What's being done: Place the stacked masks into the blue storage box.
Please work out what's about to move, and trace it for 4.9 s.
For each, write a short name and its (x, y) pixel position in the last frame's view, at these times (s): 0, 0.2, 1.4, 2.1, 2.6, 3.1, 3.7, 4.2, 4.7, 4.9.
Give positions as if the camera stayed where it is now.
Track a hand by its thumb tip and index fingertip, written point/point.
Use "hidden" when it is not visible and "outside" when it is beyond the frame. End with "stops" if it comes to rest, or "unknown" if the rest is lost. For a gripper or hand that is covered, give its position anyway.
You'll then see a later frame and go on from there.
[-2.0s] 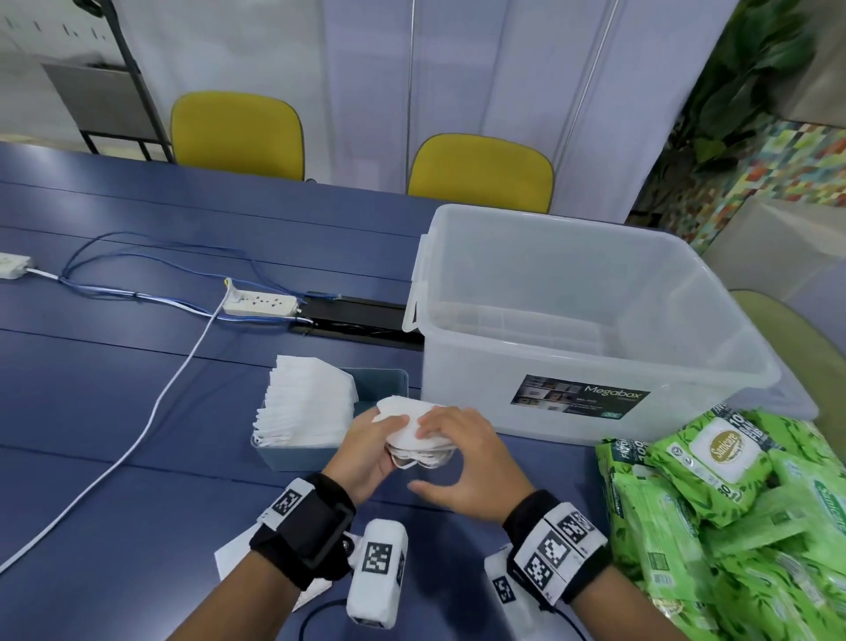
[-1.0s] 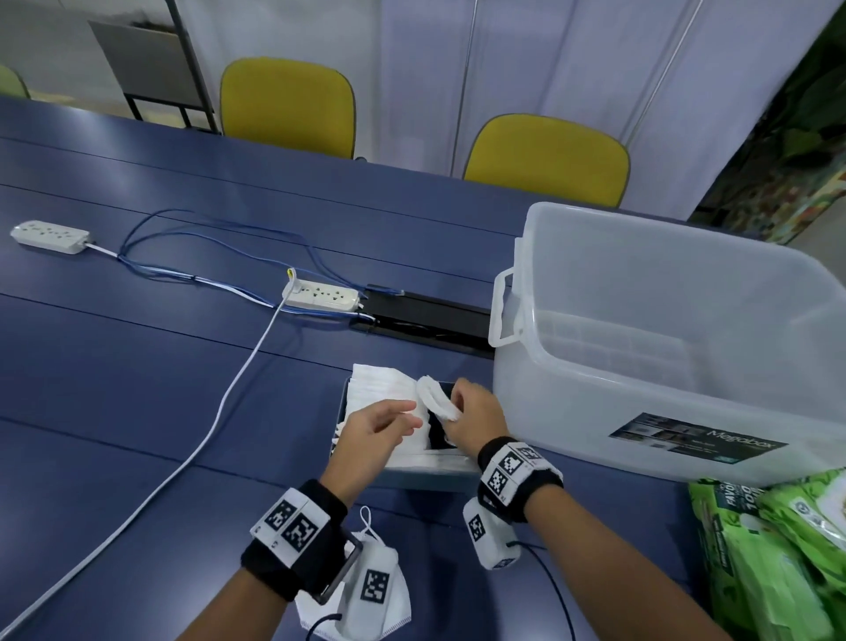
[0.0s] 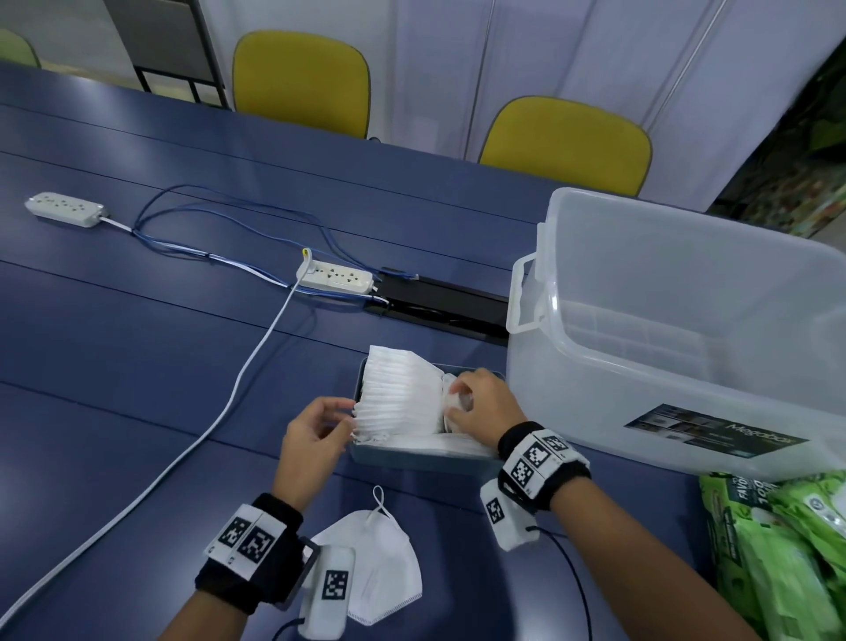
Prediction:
small stack of white masks: (453, 399) (455, 414) hidden hidden (460, 421) stops
single white folded mask: (373, 564) (373, 564) (446, 431) (441, 419) (432, 415) (430, 411) (435, 410) (408, 437) (367, 437) (368, 434)
left hand: (349, 423)/(354, 413) (356, 481)/(345, 471) (416, 481)/(403, 436) (422, 458)/(395, 414) (408, 439)/(390, 425) (415, 451)/(393, 454) (410, 474)/(398, 438) (387, 495)/(394, 442) (353, 450)/(342, 416) (360, 451)/(346, 416)
right hand: (446, 409)/(450, 392) (446, 429)/(450, 407) (462, 444)/(467, 421) (463, 421)/(468, 423) (462, 410)/(463, 422) (457, 408)/(461, 420) (461, 408)/(463, 417) (444, 441)/(436, 442) (397, 448)/(362, 434) (393, 437)/(390, 455)

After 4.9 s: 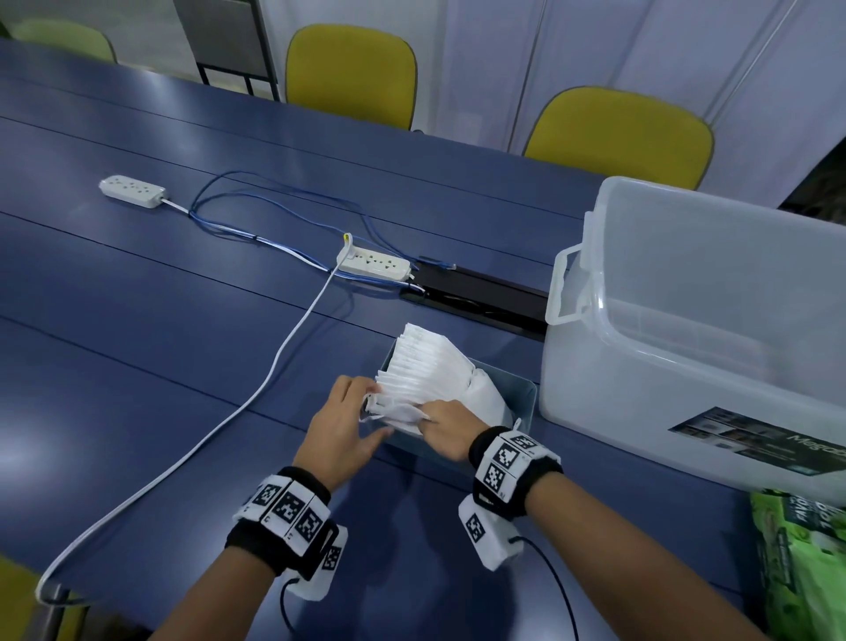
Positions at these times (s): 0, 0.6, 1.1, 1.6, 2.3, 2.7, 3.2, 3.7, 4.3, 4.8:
single white folded mask: (399, 414) (416, 427) (414, 419) (408, 419) (423, 416) (431, 422) (428, 423) (429, 423) (442, 427) (452, 430)
left hand: (391, 430)/(379, 395) (388, 407)/(382, 401) (384, 412)/(381, 396) (371, 417)/(385, 401) (394, 405)/(387, 404) (426, 410)/(418, 330) (409, 400)/(415, 330) (411, 410)/(417, 330) (416, 350)/(407, 337) (387, 346)/(397, 363)
right hand: (424, 420)/(420, 438) (422, 430)/(427, 430) (437, 419)/(432, 424) (444, 417)/(435, 414) (442, 403)/(448, 403) (435, 407)/(446, 412) (431, 421)/(456, 430) (433, 422)/(461, 421) (408, 373)/(432, 333) (525, 390)/(526, 369)

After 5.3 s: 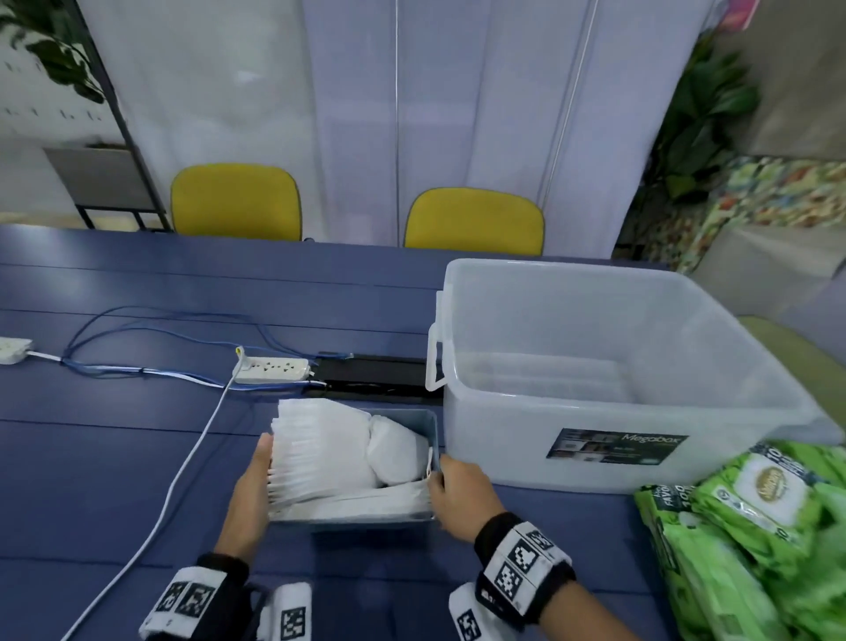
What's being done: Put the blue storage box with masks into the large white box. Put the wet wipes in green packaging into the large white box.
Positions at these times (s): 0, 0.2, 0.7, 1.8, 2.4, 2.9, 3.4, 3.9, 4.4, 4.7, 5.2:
small stack of white masks: (397, 451) (436, 396) (751, 214) (554, 331) (541, 339) (543, 349) stops
single white folded mask: (354, 506) (357, 472) (639, 295) hidden hidden hidden hidden hidden hidden hidden hidden
blue storage box: (354, 468) (359, 418) (657, 236) (535, 344) (529, 348) (526, 358) stops
green Sanicare wet wipes pack: hidden hidden hidden hidden hidden hidden outside outside outside outside (816, 607)
left hand: (270, 430)/(304, 436) (234, 397)/(292, 392) (538, 187)/(570, 184) (496, 284)/(481, 318) (495, 279)/(474, 284) (656, 264)/(660, 261) (815, 581)/(824, 574) outside/(817, 610) outside outside (806, 566)/(766, 578)
right hand: (433, 470)/(439, 486) (460, 421)/(462, 436) (715, 259)/(736, 288) (575, 364)/(569, 361) (565, 349)/(561, 350) (715, 284)/(694, 282) outside outside outside outside outside

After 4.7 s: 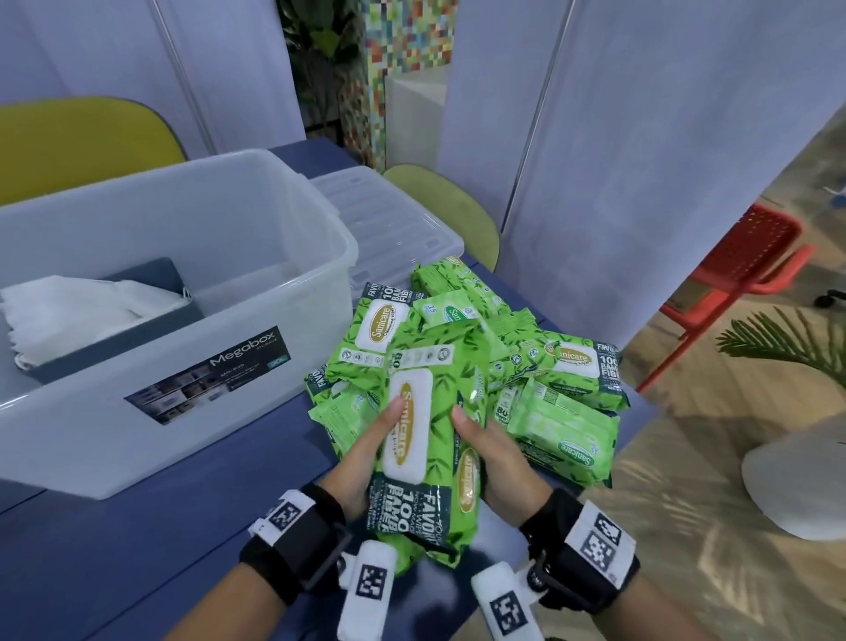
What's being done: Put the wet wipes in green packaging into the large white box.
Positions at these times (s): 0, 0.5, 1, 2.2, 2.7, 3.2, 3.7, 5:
green Sanicare wet wipes pack: (426, 443) (373, 425) (390, 422) (393, 424) (393, 427) (389, 412) (80, 140) (164, 365)
green Sanicare wet wipes pack: (518, 349) (498, 361) (488, 361) (482, 345) (474, 352) (499, 307) (311, 144) (184, 295)
left hand: (415, 409)/(444, 424) (363, 395)/(375, 409) (382, 391)/(361, 399) (380, 400)/(366, 401) (382, 397)/(359, 401) (368, 395)/(370, 392) outside/(32, 107) (119, 378)/(117, 321)
right hand: (438, 416)/(424, 398) (518, 385)/(507, 328) (498, 388)/(484, 321) (484, 349)/(474, 309) (485, 373)/(466, 303) (509, 333)/(493, 274) (317, 183)/(302, 74) (228, 307)/(189, 284)

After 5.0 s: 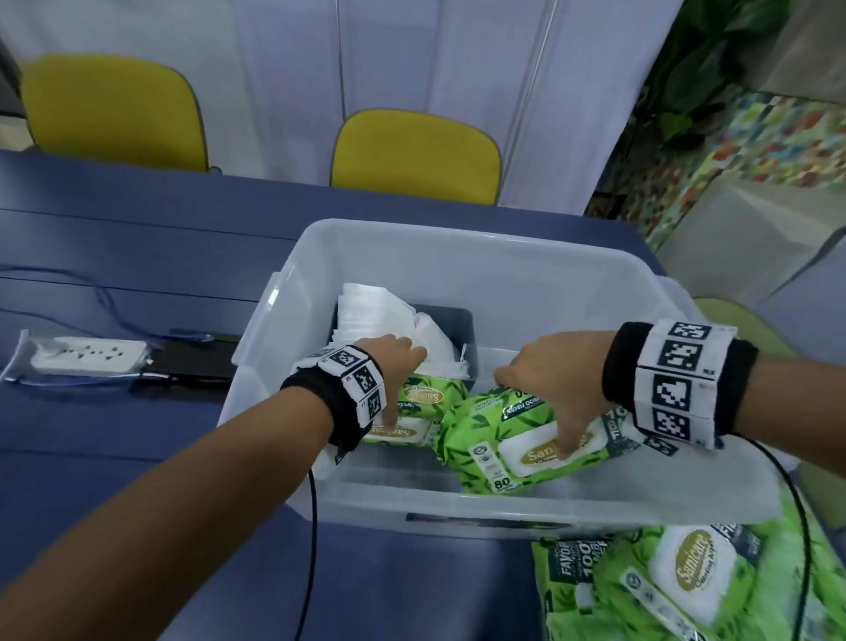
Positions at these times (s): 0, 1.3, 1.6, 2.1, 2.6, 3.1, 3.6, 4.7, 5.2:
green Sanicare wet wipes pack: (535, 439) (436, 441) (497, 325) (484, 393) (382, 460) (403, 453) (423, 439) (400, 443) (400, 443)
green Sanicare wet wipes pack: (681, 575) (681, 575) (681, 575) (681, 575) (681, 575) (681, 575) (681, 575) (689, 579) (717, 589)
left hand: (391, 432)/(412, 363) (425, 429)/(436, 389) (463, 344)/(465, 302) (402, 294)/(430, 282) (395, 331)/(421, 336) (392, 466)/(396, 413) (403, 462)/(430, 400) (689, 603)/(655, 551) (715, 590)/(689, 545)
right hand: (551, 456)/(511, 388) (557, 426)/(545, 389) (533, 389)/(515, 345) (494, 428)/(473, 365) (386, 475)/(361, 416) (469, 400)/(485, 369) (835, 616)/outside (729, 596)/outside (757, 617)/(729, 609)

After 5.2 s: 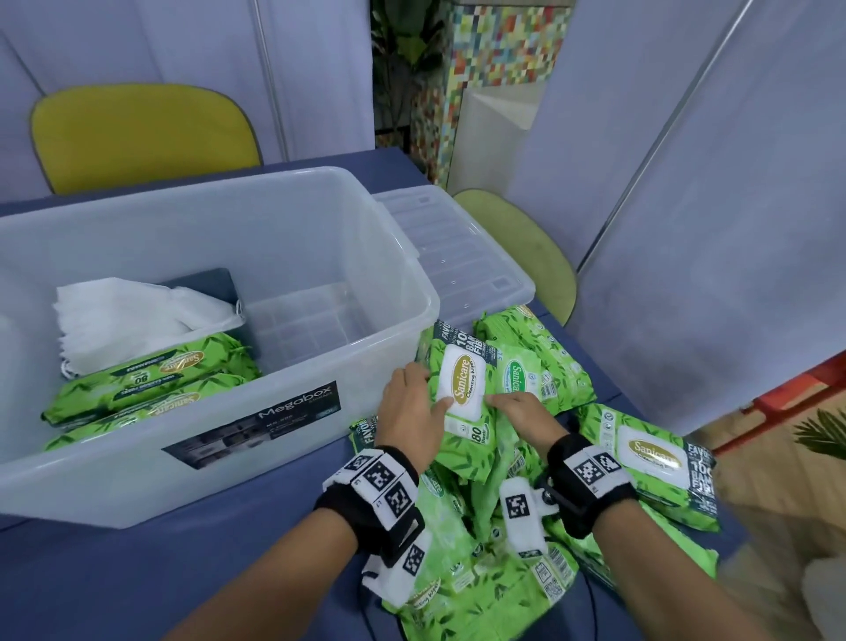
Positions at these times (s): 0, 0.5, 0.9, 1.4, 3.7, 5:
green Sanicare wet wipes pack: (145, 375) (145, 375) (145, 375) (145, 375) (192, 359) (189, 359)
green Sanicare wet wipes pack: (156, 407) (156, 407) (150, 412) (143, 418) (180, 394) (186, 400)
green Sanicare wet wipes pack: (461, 394) (532, 317) (406, 191) (225, 229) (179, 435) (171, 456)
left hand: (447, 393)/(428, 373) (525, 343)/(553, 348) (297, 169)/(291, 156) (159, 377)/(154, 333) (157, 404)/(156, 365) (156, 382)/(155, 361)
right hand: (486, 397)/(478, 403) (561, 342)/(541, 346) (394, 197)/(386, 176) (236, 271)/(188, 178) (214, 438)/(160, 424) (217, 458)/(250, 418)

